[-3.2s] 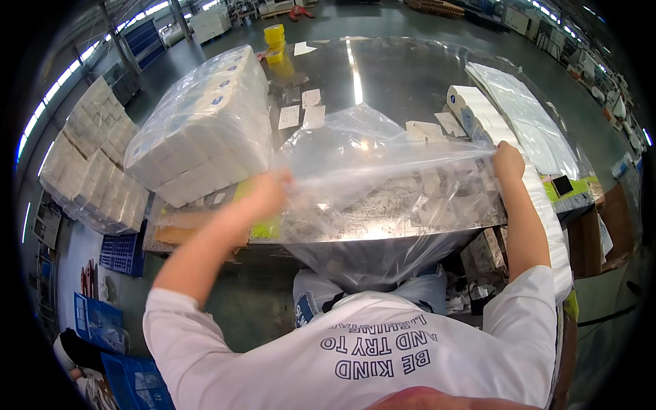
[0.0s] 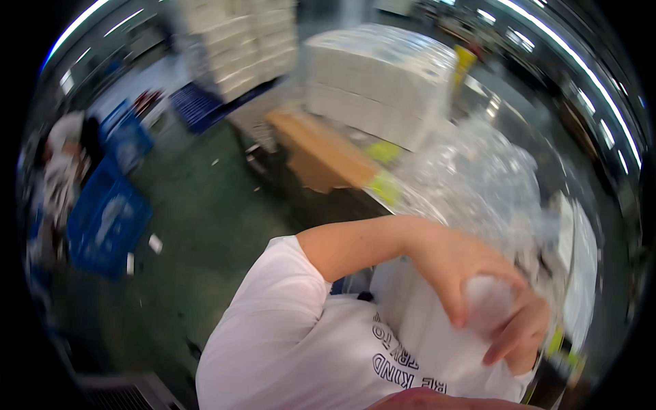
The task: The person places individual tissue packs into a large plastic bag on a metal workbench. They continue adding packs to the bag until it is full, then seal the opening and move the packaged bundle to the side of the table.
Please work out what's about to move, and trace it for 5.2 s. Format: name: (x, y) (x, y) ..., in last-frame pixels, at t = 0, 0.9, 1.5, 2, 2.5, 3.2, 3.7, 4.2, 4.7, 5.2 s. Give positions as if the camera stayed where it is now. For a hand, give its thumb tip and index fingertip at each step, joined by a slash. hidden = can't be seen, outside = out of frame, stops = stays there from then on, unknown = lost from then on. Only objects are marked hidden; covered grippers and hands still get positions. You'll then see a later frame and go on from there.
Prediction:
large clear plastic bag: (474, 184) (474, 184) (474, 184) (474, 184) (474, 184) (474, 184) (474, 184) (474, 184) (451, 164) (471, 172)
white tissue roll pack: (451, 333) (274, 284) (80, 164) (89, 183) hidden hidden hidden hidden hidden hidden
white tissue roll pack: (562, 336) (562, 336) (562, 336) (562, 336) (562, 336) (551, 311) (545, 282) (521, 278) (509, 248) (469, 243)
left hand: (447, 332)/(515, 287) (270, 249)/(269, 257) (61, 189)/(57, 204) (267, 264)/(264, 262) (368, 212)/(377, 195) (423, 208)/(430, 189) unknown
right hand: (479, 374)/(482, 376) (385, 243)/(378, 246) (381, 258)/(376, 261) (401, 275)/(396, 274) (495, 271)/(493, 263) (539, 342)/(532, 349) (509, 302)/(514, 307) (514, 306)/(506, 295) (500, 300)/(480, 277) (462, 280)/(435, 267)

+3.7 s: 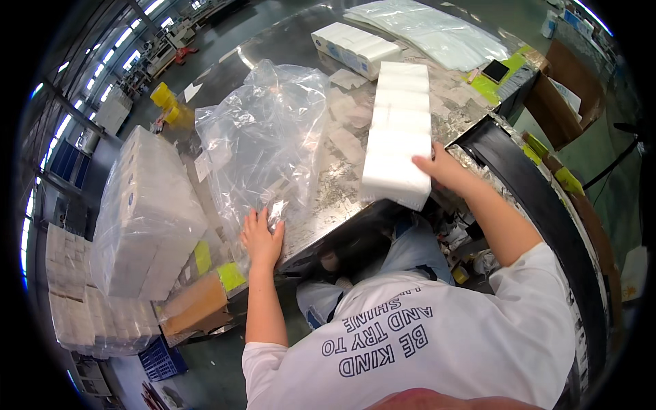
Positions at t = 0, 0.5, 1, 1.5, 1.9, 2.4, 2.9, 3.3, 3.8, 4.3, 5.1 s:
large clear plastic bag: (261, 143) (261, 143) (245, 164) (249, 159) (246, 154) (259, 141) (272, 160) (269, 175) (289, 222) (295, 206) (290, 180)
white tissue roll pack: (398, 133) (380, 165) (305, 226) (286, 271) (289, 198) (204, 151) (197, 141) (197, 141) (242, 175) (248, 197) (235, 132)
right hand: (413, 160)/(427, 145) (421, 156)/(405, 156) (396, 193)/(355, 210) (354, 224)/(328, 250) (361, 194)/(335, 207) (252, 178)/(250, 162) (332, 255)/(314, 237) (287, 218)/(270, 208) (226, 189)/(227, 165) (300, 239)/(279, 229) (344, 184)/(333, 157)

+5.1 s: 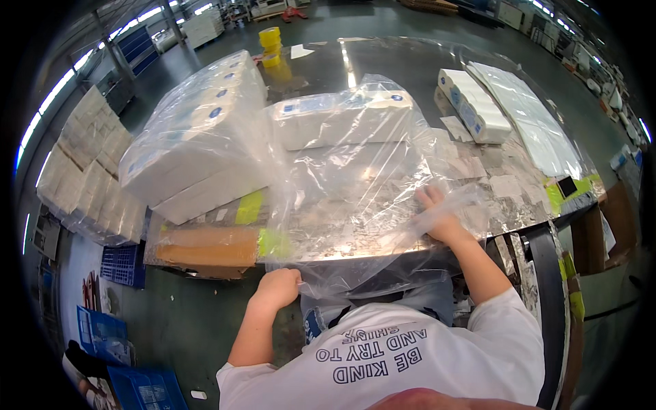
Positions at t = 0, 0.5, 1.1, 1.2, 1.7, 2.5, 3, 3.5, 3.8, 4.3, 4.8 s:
large clear plastic bag: (359, 184) (367, 185) (367, 185) (367, 185) (367, 185) (367, 185) (375, 182) (371, 175) (375, 181) (376, 192) (378, 172)
white tissue roll pack: (474, 105) (474, 105) (477, 108) (474, 108) (472, 126) (471, 210) (542, 195) (402, 270) (444, 188) (348, 135) (343, 123)
left hand: (297, 284)/(299, 282) (414, 266)/(419, 231) (394, 232)/(387, 207) (394, 232)/(386, 207) (394, 217)/(387, 196) (377, 236)/(385, 202) (349, 228)/(347, 228) (312, 164)/(325, 167) (402, 295)/(427, 281) (398, 326)/(403, 325) (355, 231)/(360, 228)
right hand: (416, 217)/(419, 189) (521, 217)/(504, 211) (499, 136)/(510, 136) (493, 138)/(504, 135) (472, 174)/(480, 168) (483, 241)/(473, 229) (526, 258)/(510, 237) (484, 264)/(470, 253) (431, 224)/(417, 219) (365, 146)/(359, 147) (473, 244)/(462, 227)

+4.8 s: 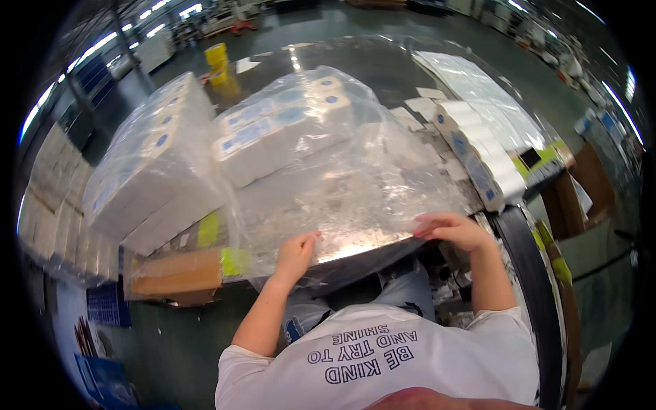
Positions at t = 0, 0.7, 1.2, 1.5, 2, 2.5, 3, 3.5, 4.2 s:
large clear plastic bag: (333, 174) (331, 179) (313, 169) (314, 168) (306, 179) (315, 179) (330, 196) (317, 171) (330, 163)
white tissue roll pack: (479, 154) (462, 151) (434, 220) (440, 219) (399, 241) (391, 206) (306, 155) (309, 129) (309, 129)
left hand: (313, 237)/(318, 233) (308, 222)/(311, 219) (308, 222)/(312, 218) (312, 224)/(314, 220) (295, 188)/(304, 190) (337, 285)/(354, 266) (383, 324)/(395, 318) (339, 259)/(346, 254) (293, 205)/(295, 202)
right hand: (435, 231)/(421, 216) (465, 206)/(475, 196) (451, 237)/(442, 231) (469, 235)/(448, 225) (433, 269)/(409, 270) (370, 241)/(354, 237) (290, 211)/(291, 193) (338, 181)/(331, 160) (390, 215)/(387, 205)

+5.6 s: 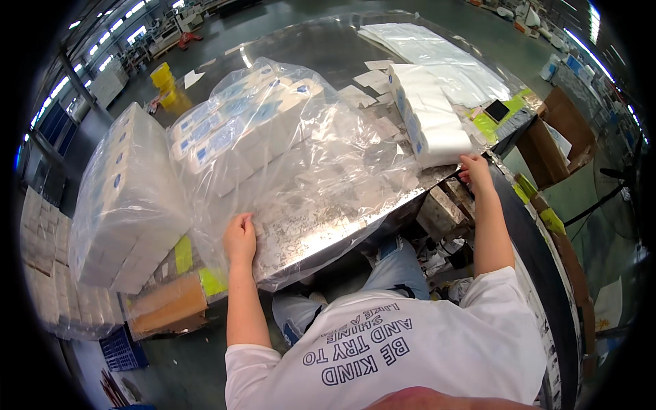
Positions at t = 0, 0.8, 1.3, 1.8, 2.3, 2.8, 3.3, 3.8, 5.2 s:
large clear plastic bag: (287, 169) (279, 180) (262, 182) (262, 182) (262, 182) (262, 182) (262, 182) (262, 182) (282, 155)
white tissue roll pack: (426, 113) (414, 180) (404, 187) (303, 225) (165, 388) (266, 408) hidden hidden hidden
left hand: (248, 219)/(250, 216) (215, 223)/(219, 221) (313, 251)/(297, 223) (368, 285)/(327, 218) (208, 404)/(204, 381) (280, 399)/(276, 385) unknown
right hand: (460, 154)/(463, 159) (464, 210)/(451, 206) (433, 225)/(421, 214) (438, 257)/(432, 211) (279, 341)/(234, 331) (290, 325)/(267, 325) (300, 335)/(283, 333) (314, 319)/(299, 310) (356, 200)/(353, 198)

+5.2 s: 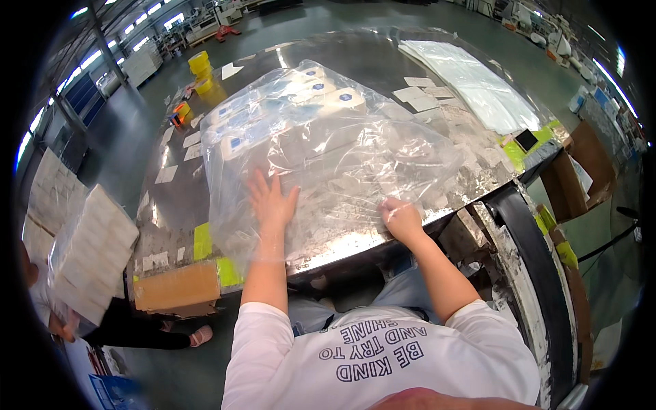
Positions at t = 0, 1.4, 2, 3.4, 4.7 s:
large clear plastic bag: (318, 159) (323, 163) (320, 165) (306, 173) (293, 169)
white tissue roll pack: hidden (571, 330) (571, 330) (436, 192) (378, 297)
left hand: (296, 190)/(274, 172) (286, 201)/(270, 186) (287, 199)/(272, 184) (286, 202)/(270, 186) (306, 258)/(303, 235)
right hand: (384, 212)/(381, 210) (374, 210)/(375, 210) (379, 215)/(376, 212) (443, 222)/(448, 204) (429, 248)/(399, 244)

